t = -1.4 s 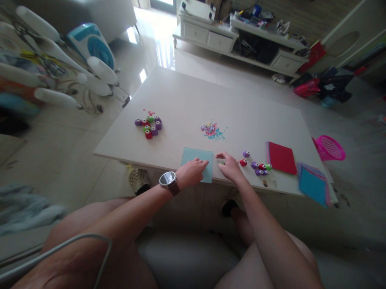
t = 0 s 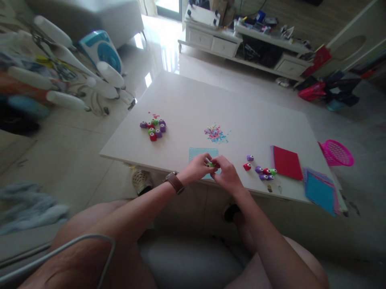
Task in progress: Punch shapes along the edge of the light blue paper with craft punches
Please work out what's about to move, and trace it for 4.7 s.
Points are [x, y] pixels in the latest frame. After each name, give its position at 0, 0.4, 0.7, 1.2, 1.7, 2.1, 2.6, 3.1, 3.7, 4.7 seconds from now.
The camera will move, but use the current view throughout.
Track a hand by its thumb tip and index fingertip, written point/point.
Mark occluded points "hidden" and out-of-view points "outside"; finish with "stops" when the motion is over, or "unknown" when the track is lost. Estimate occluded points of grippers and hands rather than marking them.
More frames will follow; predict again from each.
green craft punch: [210, 165] [195, 154] [184, 147] [166, 134] stops
light blue paper sheet: [203, 161] [203, 161] [203, 161] [203, 161] [203, 161] [206, 163] [220, 172] stops
left hand: [217, 169]/[213, 163] [174, 153]/[182, 149] [182, 154]/[186, 154] [178, 151]/[179, 146] [187, 174]/[190, 155] [187, 185]/[190, 155] [182, 175]/[193, 154] [184, 175]/[193, 155] stops
right hand: [214, 170]/[211, 165] [197, 187]/[189, 177] [188, 205]/[176, 198] [188, 209]/[182, 206] [190, 237]/[188, 234] [188, 233]/[186, 231] [187, 235]/[186, 233] stops

